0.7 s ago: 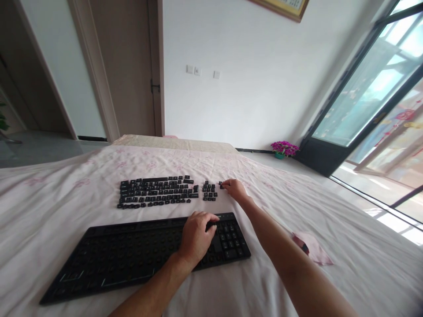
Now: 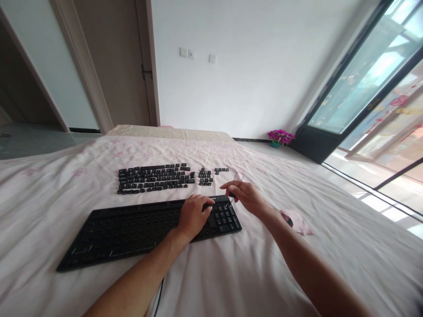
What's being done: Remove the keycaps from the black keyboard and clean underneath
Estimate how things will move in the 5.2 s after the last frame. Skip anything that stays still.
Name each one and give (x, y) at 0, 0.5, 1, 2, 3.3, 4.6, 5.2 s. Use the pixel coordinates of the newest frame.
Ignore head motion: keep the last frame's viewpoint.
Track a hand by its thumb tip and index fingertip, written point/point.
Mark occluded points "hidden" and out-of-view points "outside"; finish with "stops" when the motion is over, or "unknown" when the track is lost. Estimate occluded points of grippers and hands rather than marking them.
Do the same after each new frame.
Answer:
thin metal prying tool: (234, 181) (223, 201) (221, 201) (241, 196) hidden (243, 194) hidden
small black keycap: hidden hidden (217, 205) (221, 203) (226, 176) (219, 172) (219, 172)
left hand: (209, 208)/(213, 205) (210, 208)/(214, 206) (212, 210)/(216, 205) (225, 207)/(223, 208) (211, 200)/(215, 192) (178, 195)/(185, 191) (107, 217)/(115, 206)
right hand: (228, 186)/(222, 189) (223, 196)/(222, 204) (223, 197)/(222, 207) (231, 197)/(226, 208) (229, 177)/(227, 176) (237, 194)/(235, 194) (238, 195)/(236, 194)

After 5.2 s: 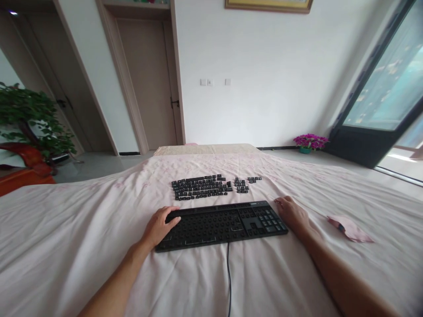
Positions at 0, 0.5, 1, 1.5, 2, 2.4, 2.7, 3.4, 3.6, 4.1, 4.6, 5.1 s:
black keyboard: (219, 225) (215, 226) (216, 224) (219, 224) (214, 219) (218, 214) stops
thin metal prying tool: hidden hidden hidden (278, 208) (274, 202) (271, 196) (265, 196) (257, 201) (257, 201) (272, 192) (277, 199) (259, 198)
small black keycap: hidden hidden hidden hidden hidden hidden hidden hidden hidden (263, 197) (262, 194) (255, 193)
left hand: (178, 217)/(180, 209) (177, 216)/(178, 210) (177, 215)/(178, 211) (177, 212)/(179, 207) (173, 206)/(174, 201) (190, 206)/(189, 202) (235, 205)/(235, 200) (250, 208)/(255, 205) (251, 207)/(255, 205) (259, 203)/(256, 207) (253, 206)/(255, 196) (251, 200)/(244, 187)
right hand: (278, 203)/(276, 202) (280, 203)/(279, 203) (280, 203)/(279, 203) (276, 207)/(273, 205) (261, 202)/(258, 201) (268, 186)/(265, 195) (265, 187)/(259, 191) (260, 196)/(257, 202) (259, 195)/(257, 202) (265, 192)/(261, 203) (267, 195)/(259, 199) (252, 199)/(250, 198)

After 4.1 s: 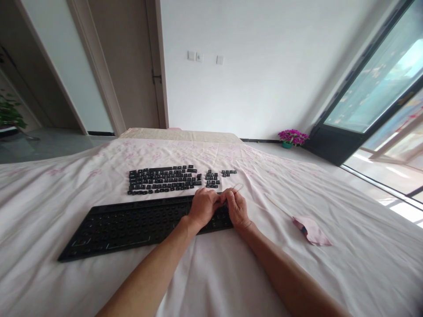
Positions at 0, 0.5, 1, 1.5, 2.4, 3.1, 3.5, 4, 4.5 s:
thin metal prying tool: (238, 189) (241, 199) (225, 194) hidden hidden (231, 202) (225, 200) (220, 188) (232, 185)
small black keycap: (220, 199) (218, 196) (213, 193) (236, 174) (231, 174) stops
left hand: (224, 201)/(220, 204) (217, 203)/(220, 192) (216, 197)/(211, 182) (212, 198)/(215, 185) (212, 198)/(218, 192) (217, 206)/(222, 200) (218, 207)/(222, 202) (218, 208)/(221, 203) (225, 211)/(226, 205)
right hand: (229, 190)/(225, 201) (231, 193)/(222, 198) (216, 195)/(214, 194) (239, 174)/(238, 174) (237, 169)/(235, 171) (232, 195)/(232, 198) (224, 200)/(223, 203) (221, 201)/(220, 203) (228, 190)/(226, 203)

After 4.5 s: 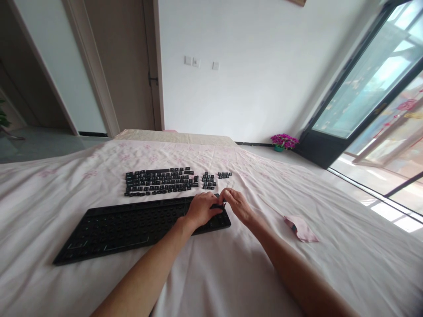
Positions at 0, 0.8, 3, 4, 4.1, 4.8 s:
thin metal prying tool: (228, 186) (234, 193) hidden hidden hidden hidden
long black keycap: (223, 204) (223, 202) (234, 177) stops
left hand: (222, 211)/(223, 206) (224, 207)/(222, 205) (215, 195)/(217, 188) (200, 211)/(206, 206) (199, 212)/(206, 207) (205, 215)/(209, 211)
right hand: (224, 191)/(222, 203) (230, 192)/(223, 202) (236, 179)/(237, 182) (215, 200)/(212, 203) (214, 202)/(211, 205) (210, 204)/(209, 209)

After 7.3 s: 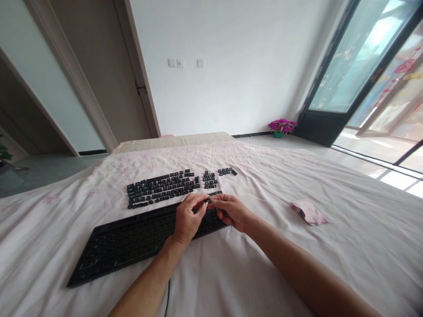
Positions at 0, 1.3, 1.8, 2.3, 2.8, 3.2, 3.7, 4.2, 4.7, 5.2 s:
thin metal prying tool: (215, 198) (219, 201) (220, 197) (223, 202) hidden hidden hidden hidden (231, 194) (226, 193)
small black keycap: (208, 201) (209, 204) (209, 203) (211, 207) (223, 185) (222, 177) stops
left hand: (205, 203)/(209, 197) (208, 205)/(209, 200) (207, 206)/(207, 195) (206, 209)/(210, 199) (208, 209)/(214, 204) (209, 211)/(217, 209) (210, 211)/(217, 211) (210, 211)/(217, 211) (211, 213)/(217, 213) (213, 215)/(216, 207)
right hand: (211, 201)/(211, 203) (212, 205)/(212, 203) (212, 207)/(213, 201) (212, 205)/(214, 204) (225, 186)/(226, 187) (224, 178)/(224, 178) (225, 178)/(225, 177) (224, 175)/(226, 176) (225, 182)/(219, 187) (220, 199)/(218, 202)

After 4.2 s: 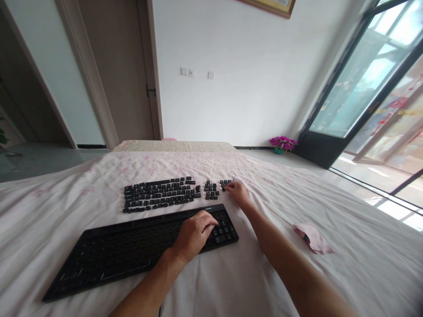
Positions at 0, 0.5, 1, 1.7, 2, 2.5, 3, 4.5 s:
thin metal prying tool: hidden (236, 210) (230, 208) (223, 206) (228, 208) (235, 219) (233, 218) (228, 213)
left hand: (211, 226)/(219, 227) (213, 229)/(219, 228) (214, 230)/(218, 222) (216, 230)/(217, 224) (221, 223)/(216, 225) (224, 221)/(220, 229) (222, 222)/(220, 226) (217, 227)/(218, 212)
right hand: (227, 187)/(228, 189) (231, 197)/(223, 200) (225, 214)/(222, 217) (218, 220)/(216, 225) (219, 215)/(217, 225) (226, 220)/(223, 229) (224, 216)/(222, 225) (223, 222)/(220, 220)

